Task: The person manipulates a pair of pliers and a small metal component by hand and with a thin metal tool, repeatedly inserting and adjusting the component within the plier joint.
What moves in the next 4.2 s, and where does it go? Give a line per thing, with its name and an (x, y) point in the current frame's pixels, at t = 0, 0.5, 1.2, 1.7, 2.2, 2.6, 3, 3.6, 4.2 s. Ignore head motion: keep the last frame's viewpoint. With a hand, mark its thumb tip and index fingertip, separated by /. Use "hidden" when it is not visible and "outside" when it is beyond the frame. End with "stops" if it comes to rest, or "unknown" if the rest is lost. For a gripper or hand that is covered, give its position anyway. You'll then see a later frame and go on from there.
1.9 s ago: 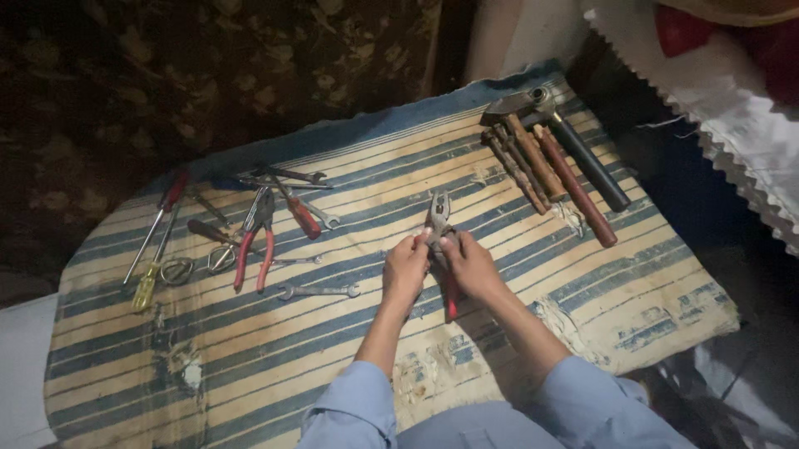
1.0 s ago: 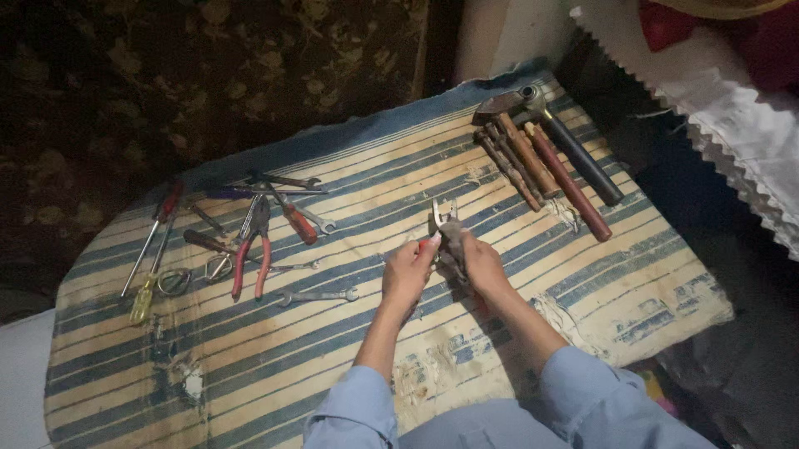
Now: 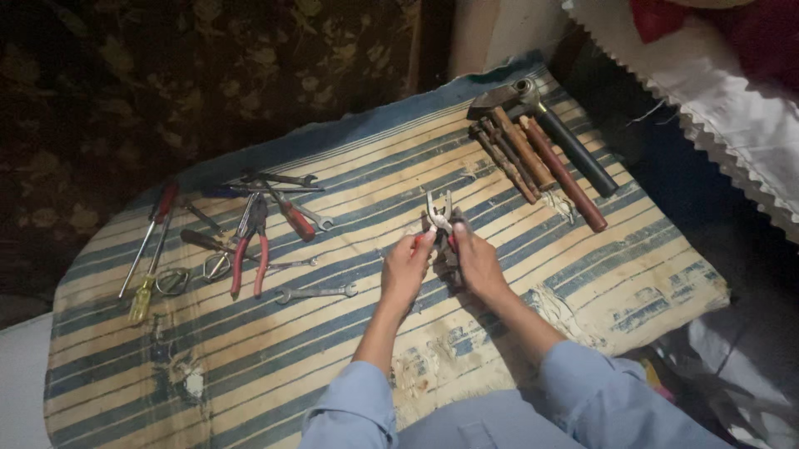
pliers with bright red handles: (441, 243) (432, 239) (425, 236) (432, 240) (423, 239) stops
grey piece of sandpaper: (454, 242) (442, 237) (436, 220) (441, 240) (437, 223) (442, 232) (433, 231) (436, 234) (425, 228)
left hand: (432, 234)/(428, 256) (424, 230)/(427, 244) (417, 229)/(422, 244) (420, 228)/(426, 240) (415, 226)/(419, 247) (415, 227)/(421, 249) (417, 229)/(422, 249) (418, 231)/(423, 251) (408, 225)/(419, 245)
right hand: (459, 225)/(454, 247) (446, 241)/(449, 235) (431, 230)/(443, 233) (448, 218)/(437, 241) (436, 229)/(445, 236) (455, 208)/(451, 237) (433, 245)/(444, 228) (440, 225)/(446, 241) (426, 231)/(435, 230)

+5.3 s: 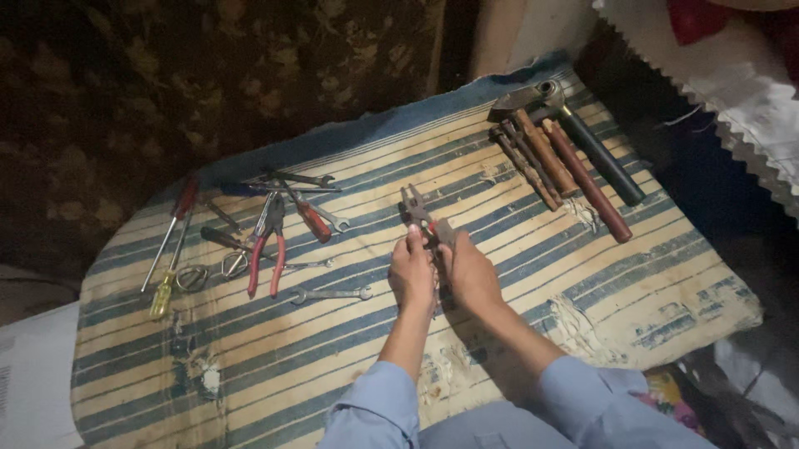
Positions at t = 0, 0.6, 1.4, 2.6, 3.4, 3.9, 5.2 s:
pliers with bright red handles: (426, 237) (429, 237) (431, 240) (430, 246) (428, 228) (455, 210) (502, 157)
grey piece of sandpaper: (443, 237) (456, 257) (457, 286) (443, 215) (481, 241) (489, 272) (520, 216)
left hand: (412, 227)/(429, 243) (411, 227)/(428, 243) (460, 241)/(425, 243) (452, 270)/(429, 236) (436, 228)/(423, 226) (450, 213)/(447, 209) (492, 174)/(476, 167)
right hand: (443, 247)/(460, 249) (463, 234)/(458, 263) (459, 263)/(457, 280) (469, 249)/(461, 219) (508, 235)/(507, 232) (492, 229)/(482, 228) (532, 187)/(542, 189)

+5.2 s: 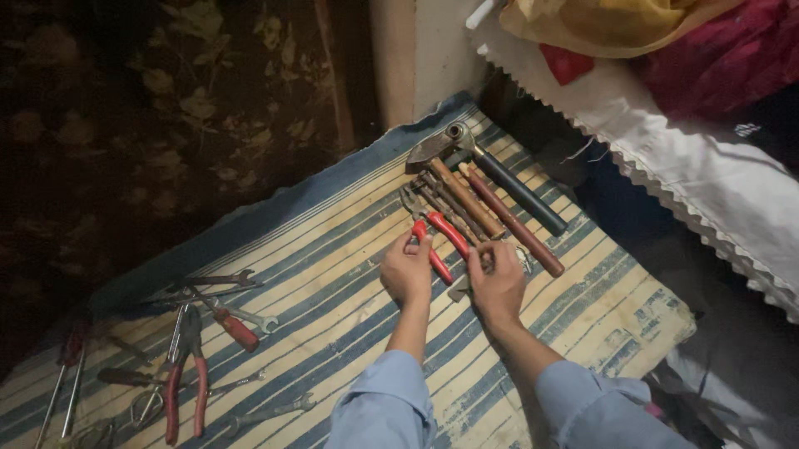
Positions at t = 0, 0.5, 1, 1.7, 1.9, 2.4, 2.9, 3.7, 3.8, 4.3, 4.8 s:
pliers with faded pink handles: (188, 368) (188, 368) (188, 368) (188, 368) (188, 368) (188, 368) (178, 363) (381, 327) (383, 329) (396, 319) (407, 318)
grey piece of sandpaper: (464, 284) (484, 266) (496, 244) (476, 248) (411, 272) (368, 314) (344, 331) (398, 372) (400, 378) (415, 361) (422, 364)
left hand: (428, 238)/(411, 232) (438, 247)/(422, 233) (432, 245)/(425, 234) (433, 249)/(425, 238) (376, 264)/(372, 259) (245, 308)/(227, 300) (202, 359)/(180, 341) (361, 323)/(352, 300) (370, 321)/(359, 305) (381, 328)/(380, 314) (399, 330)/(387, 312)
right hand: (471, 250)/(482, 251) (511, 242)/(509, 233) (509, 242)/(519, 223) (474, 242)/(481, 230) (419, 250)/(424, 233) (367, 305)/(365, 291) (347, 320)/(341, 307) (378, 332)/(385, 329) (378, 333)/(384, 331) (401, 302)/(395, 313) (414, 293)/(406, 309)

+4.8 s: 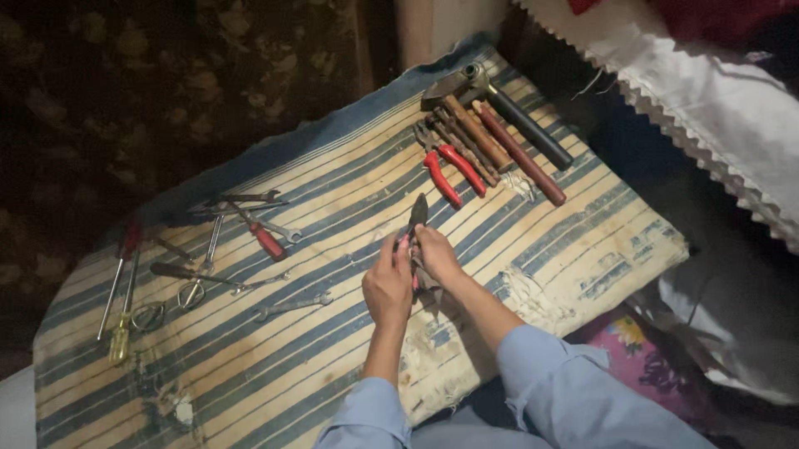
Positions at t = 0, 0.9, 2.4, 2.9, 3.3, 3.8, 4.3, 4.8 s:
pliers with faded pink handles: (413, 243) (430, 254) (411, 258) (417, 231) (403, 261) (399, 254) stops
grey piece of sandpaper: (427, 289) (426, 301) (436, 289) (444, 275) (478, 220) (460, 238) (445, 241) (443, 241)
left hand: (406, 243)/(396, 230) (418, 252)/(396, 234) (379, 234)/(371, 237) (400, 214)/(398, 234) (396, 237)/(380, 239) (419, 268)/(394, 236) stops
right hand: (420, 226)/(413, 242) (434, 229)/(426, 246) (422, 231)/(421, 259) (441, 211)/(436, 235) (471, 219)/(484, 205) (469, 241)/(471, 217) (439, 247)/(439, 229) (438, 249)/(432, 231)

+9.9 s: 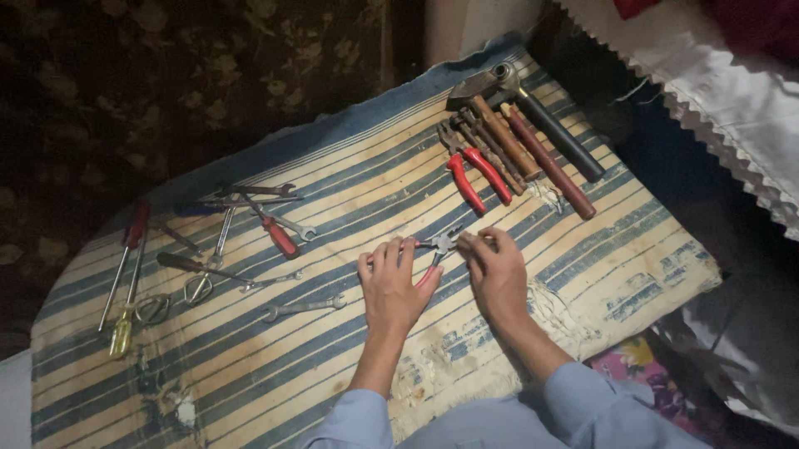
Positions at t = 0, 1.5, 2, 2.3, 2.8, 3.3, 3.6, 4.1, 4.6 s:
grey piece of sandpaper: (466, 244) (463, 248) (459, 250) (470, 245) (469, 246) (461, 251) (445, 261) stops
left hand: (439, 271)/(412, 240) (441, 273)/(413, 240) (440, 272)/(412, 240) (439, 274)/(411, 241) (440, 273)/(411, 241) (439, 275)/(413, 242) (434, 273)/(414, 244) (416, 263)/(411, 243) (416, 264)/(409, 241)
right hand: (467, 254)/(465, 236) (465, 263)/(461, 238) (463, 265)/(458, 240) (472, 257)/(471, 235) (468, 255)/(470, 237) (463, 261)/(459, 239) (447, 279)/(438, 256) (445, 279)/(436, 255) (447, 274)/(441, 249)

